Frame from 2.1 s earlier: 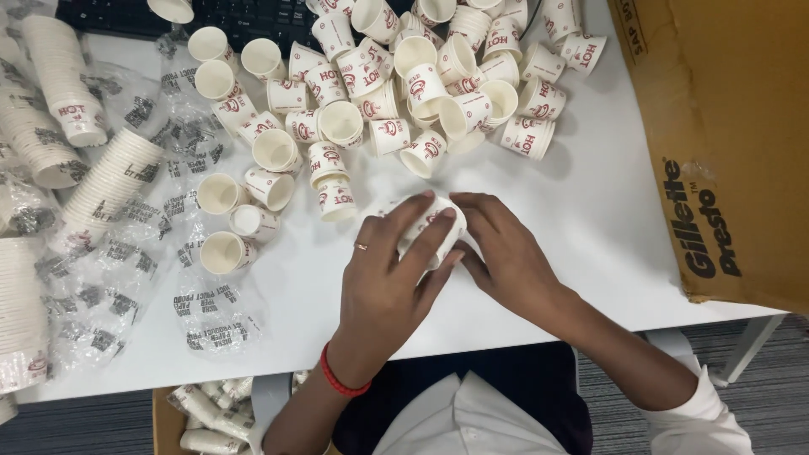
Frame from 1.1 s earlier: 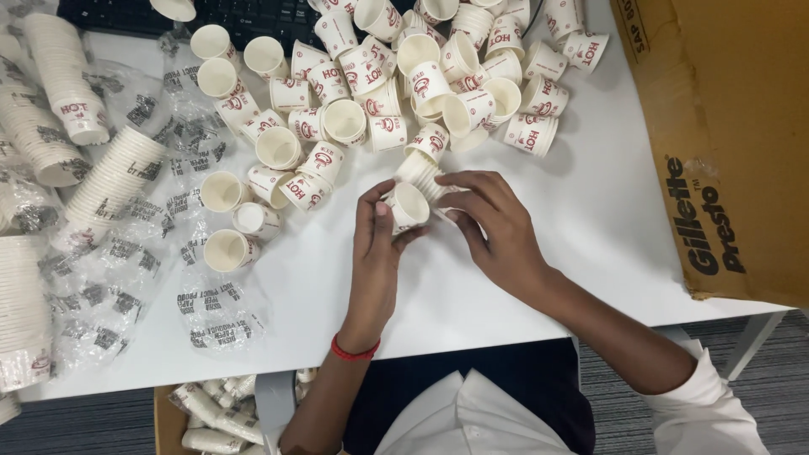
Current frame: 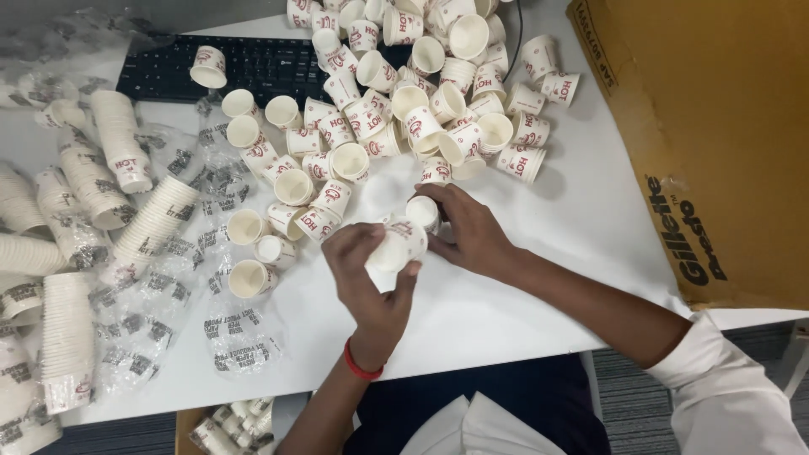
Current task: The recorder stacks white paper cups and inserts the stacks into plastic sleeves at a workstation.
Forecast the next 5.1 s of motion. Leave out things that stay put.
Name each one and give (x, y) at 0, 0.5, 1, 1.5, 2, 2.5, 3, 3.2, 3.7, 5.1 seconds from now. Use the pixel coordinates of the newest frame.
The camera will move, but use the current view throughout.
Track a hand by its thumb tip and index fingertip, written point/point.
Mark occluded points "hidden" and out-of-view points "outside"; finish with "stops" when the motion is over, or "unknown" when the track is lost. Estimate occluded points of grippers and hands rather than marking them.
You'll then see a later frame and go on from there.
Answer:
stack of white paper cups: (423, 214) (427, 231) (430, 225) (430, 225) (430, 225) (426, 229) (440, 221) (401, 222) (440, 231) (433, 228)
short stack of paper cups: (521, 162) (511, 175) (489, 156) (457, 195) (436, 215) hidden hidden hidden hidden hidden
short stack of paper cups: hidden hidden hidden (364, 111) (363, 150) (400, 178) hidden hidden hidden hidden
white paper cup with red print: hidden hidden hidden hidden (504, 170) (504, 170) (476, 190) (467, 197) (490, 214) hidden
left hand: (415, 248)/(379, 223) (450, 241)/(423, 209) (385, 163)/(377, 114) (383, 134)/(355, 94) (370, 166)/(347, 136) (398, 200)/(379, 151) (446, 238)/(447, 193) (431, 241)/(400, 194) (459, 263)/(424, 191) (392, 204)/(341, 164)
right hand: (422, 242)/(421, 190) (503, 181)/(491, 146) (471, 172)/(505, 140) (468, 210)/(481, 172) (445, 245)/(467, 205) (427, 252)/(425, 215) (459, 244)/(455, 214) (461, 221)/(470, 183) (480, 237)/(493, 192) (439, 256)/(453, 207)

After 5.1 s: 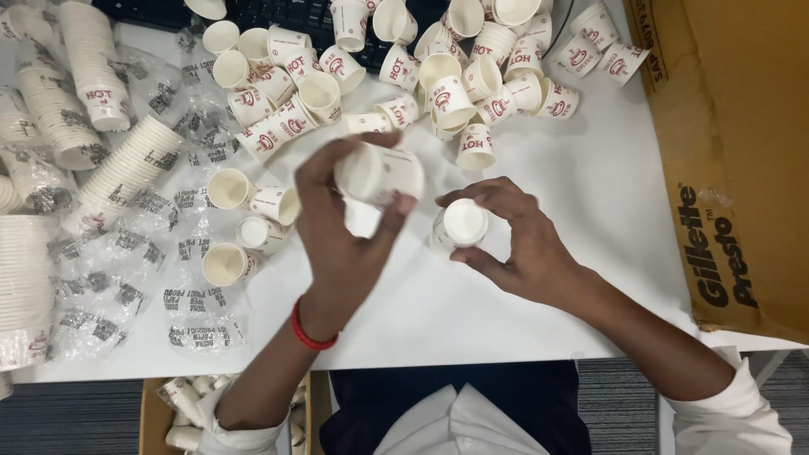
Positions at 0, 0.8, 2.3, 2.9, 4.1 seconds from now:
clear printed plastic sleeve: (198, 288) (198, 288) (149, 322) (529, 305) (607, 350)
white paper cup with red print: (475, 147) (504, 168) (564, 207) stops
left hand: (416, 195)/(362, 144) (462, 267)/(431, 190) (273, 350)/(224, 339) (470, 379)/(460, 311) (496, 308)/(476, 284)
right hand: (458, 253)/(483, 202) (498, 186)/(487, 143) (558, 228)/(580, 208) (580, 286)/(582, 281) (537, 311)/(536, 286)

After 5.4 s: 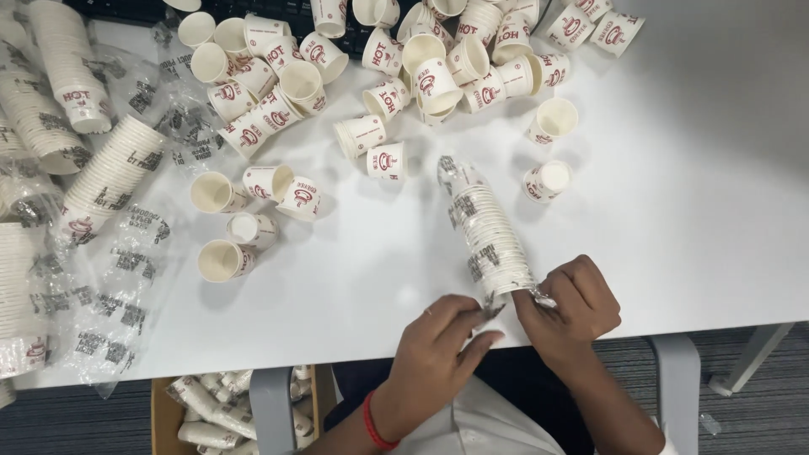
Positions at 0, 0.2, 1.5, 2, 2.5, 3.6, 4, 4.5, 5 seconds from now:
white paper cup with red print: (547, 179) (547, 179) (547, 179) (530, 186) (518, 190) (449, 233) (449, 233) (450, 243) (456, 246)
white paper cup with red print: (554, 120) (554, 120) (554, 120) (557, 125) (545, 161) (539, 150) (527, 168) hidden hidden
white paper cup with red print: (386, 161) (386, 161) (386, 161) (386, 161) (386, 161) (382, 133) (422, 210) hidden hidden
left hand: (502, 345)/(488, 314) (510, 340)/(497, 332) (401, 299)/(397, 269) (374, 258)/(360, 225) (353, 159)/(368, 118) (387, 182)/(401, 139) (438, 245)/(432, 190) (422, 256)/(427, 178) (399, 129)/(397, 100)
right hand: (522, 281)/(543, 289) (530, 278)/(551, 286) (521, 246)/(523, 231) (527, 182)/(529, 148) (542, 225)/(501, 187) (508, 190)/(496, 143) (516, 186)/(528, 153) (446, 273)/(454, 241) (497, 123)/(481, 92)

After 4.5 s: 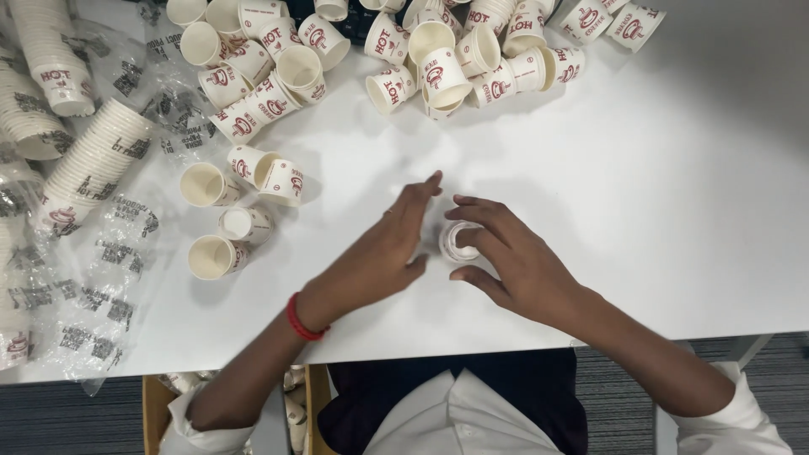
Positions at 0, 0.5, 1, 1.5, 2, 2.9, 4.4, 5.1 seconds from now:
white paper cup with red print: (460, 243) (465, 245) (471, 228) (464, 223) (469, 227) (469, 227) hidden (479, 243)
white paper cup with red print: (391, 86) (399, 80) (475, 222) hidden hidden hidden hidden hidden
nested white paper cups: (511, 77) (510, 89) (509, 101) (531, 85) (531, 161) (536, 207) (515, 260) hidden
nested white paper cups: (444, 81) (444, 81) (444, 81) (444, 81) (446, 91) (413, 166) hidden hidden
left hand: (430, 256)/(438, 175) (408, 122)/(406, 91) (496, 243)/(471, 209) (486, 252)/(464, 188) (455, 143)/(465, 79) (421, 165)/(406, 128) (496, 266)/(489, 207) (488, 265)/(464, 215)
right hand: (456, 275)/(466, 242) (512, 117)/(496, 85) (518, 124)/(481, 95) (529, 113)/(512, 78) (523, 167)/(540, 110) (493, 244)/(533, 187) (498, 286)/(543, 260) (524, 85)/(501, 61)

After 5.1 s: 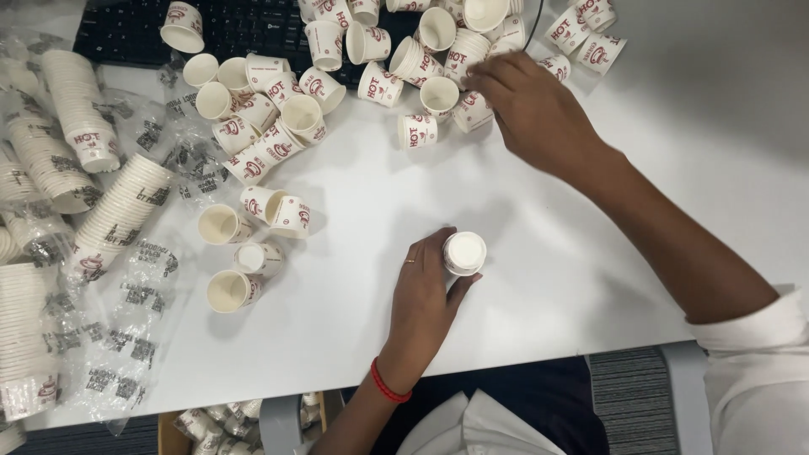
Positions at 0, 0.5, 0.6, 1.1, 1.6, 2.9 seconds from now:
white paper cup with red print: (464, 254) (440, 252) stops
short stack of paper cups: (465, 56) (448, 93) (445, 99) (595, 47) (560, 66) hidden
white paper cup with red print: (439, 96) (439, 96) (439, 96) (408, 124) (381, 147) (369, 145)
left hand: (478, 276)/(450, 229) (379, 255)/(385, 187) (371, 220)/(376, 155) (406, 132)/(407, 112) (392, 137)/(404, 127) (358, 224)/(368, 190)
right hand: (495, 108)/(471, 88) (484, 85)/(453, 61) (467, 111)/(443, 80) (564, 56)/(603, 29) (563, 58)/(568, 52) (478, 222)/(469, 178)

